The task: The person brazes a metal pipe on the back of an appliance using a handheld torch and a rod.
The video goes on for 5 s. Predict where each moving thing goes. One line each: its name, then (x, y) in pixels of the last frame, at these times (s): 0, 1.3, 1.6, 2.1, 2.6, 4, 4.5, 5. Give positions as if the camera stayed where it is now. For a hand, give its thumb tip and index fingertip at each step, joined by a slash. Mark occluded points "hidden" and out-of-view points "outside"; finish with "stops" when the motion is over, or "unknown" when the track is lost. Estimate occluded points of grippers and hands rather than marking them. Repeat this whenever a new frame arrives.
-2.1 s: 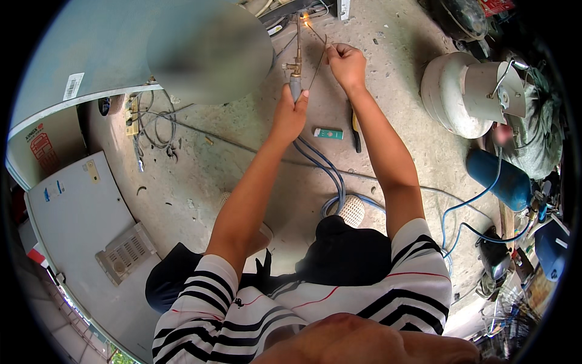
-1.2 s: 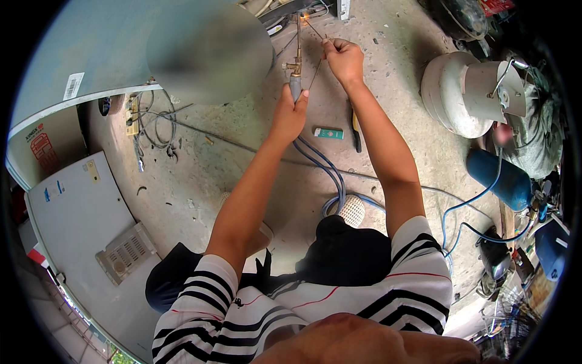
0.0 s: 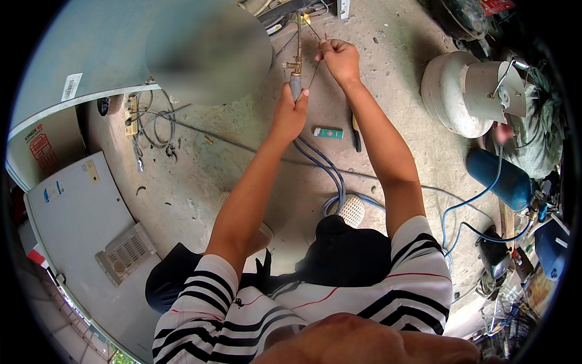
thin brazing rod: (315, 31) (329, 35) (329, 36) (329, 38) (330, 35) (321, 23) stops
right hand: (323, 41)/(318, 49) (338, 50)/(334, 55) (337, 50)/(333, 55) (338, 53)/(334, 57) (342, 49)/(343, 50) (334, 25)/(330, 23) stops

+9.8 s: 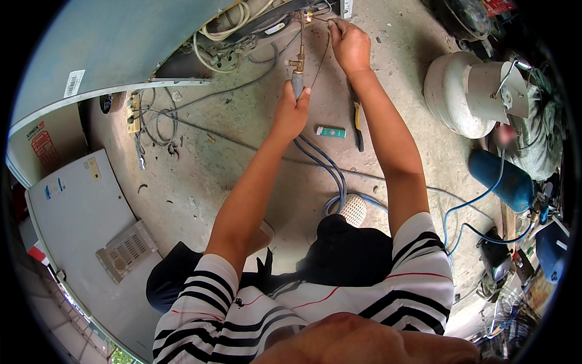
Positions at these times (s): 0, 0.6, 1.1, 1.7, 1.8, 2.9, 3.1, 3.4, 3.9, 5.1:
thin brazing rod: (322, 20) (328, 25) (331, 26) (336, 30) (336, 31) (333, 29) (326, 26) stops
right hand: (330, 23)/(333, 25) (340, 28)/(339, 35) (345, 31)/(344, 33) (349, 36)/(346, 39) (349, 36)/(347, 39) (345, 36)/(346, 37) (339, 32)/(340, 33) stops

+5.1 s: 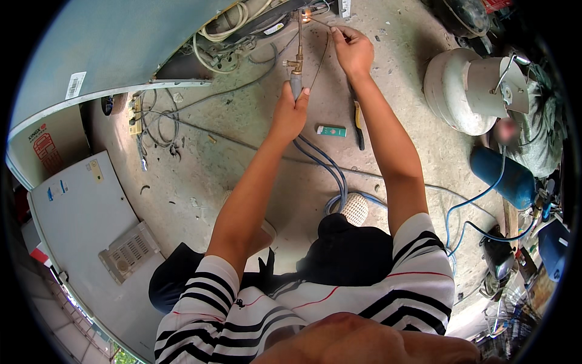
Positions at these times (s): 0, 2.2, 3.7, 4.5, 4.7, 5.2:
thin brazing rod: (323, 24) (320, 24) (321, 33) (333, 33) (333, 27) (321, 18)
right hand: (334, 30)/(335, 31) (331, 29)/(332, 32) (332, 40)/(326, 44) (344, 38)/(346, 39) (343, 34)/(345, 33) (329, 25)/(332, 22)

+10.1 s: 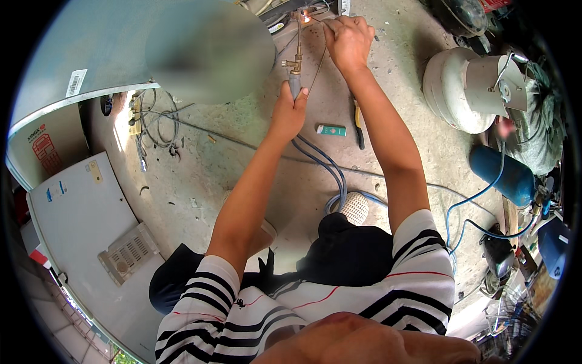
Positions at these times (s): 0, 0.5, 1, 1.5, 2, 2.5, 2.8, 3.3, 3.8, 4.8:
brass brazing torch with grey handle: (296, 66) (297, 66) (298, 66) (298, 67) (296, 67) (299, 67) (298, 61) (297, 57) (305, 59) (334, 68)
thin brazing rod: (317, 20) (316, 21) (318, 25) (321, 23) (317, 20) (357, 28) (360, 33) (357, 45) (359, 60) (391, 38)
left hand: (306, 90)/(297, 89) (306, 90)/(297, 89) (306, 89)/(299, 91) (307, 90)/(298, 91) (306, 89)/(297, 92) (307, 91)/(298, 92) (307, 85)/(296, 84) (305, 79)/(295, 81) (309, 85)/(297, 83) (329, 99)/(320, 91)
right hand: (325, 27)/(327, 22) (323, 27)/(324, 23) (326, 30)/(328, 27) (331, 30)/(333, 27) (325, 26)/(328, 23) (369, 36)/(364, 37) (374, 43)/(369, 44) (369, 54)/(364, 55) (375, 68)/(367, 67) (401, 41)/(411, 42)

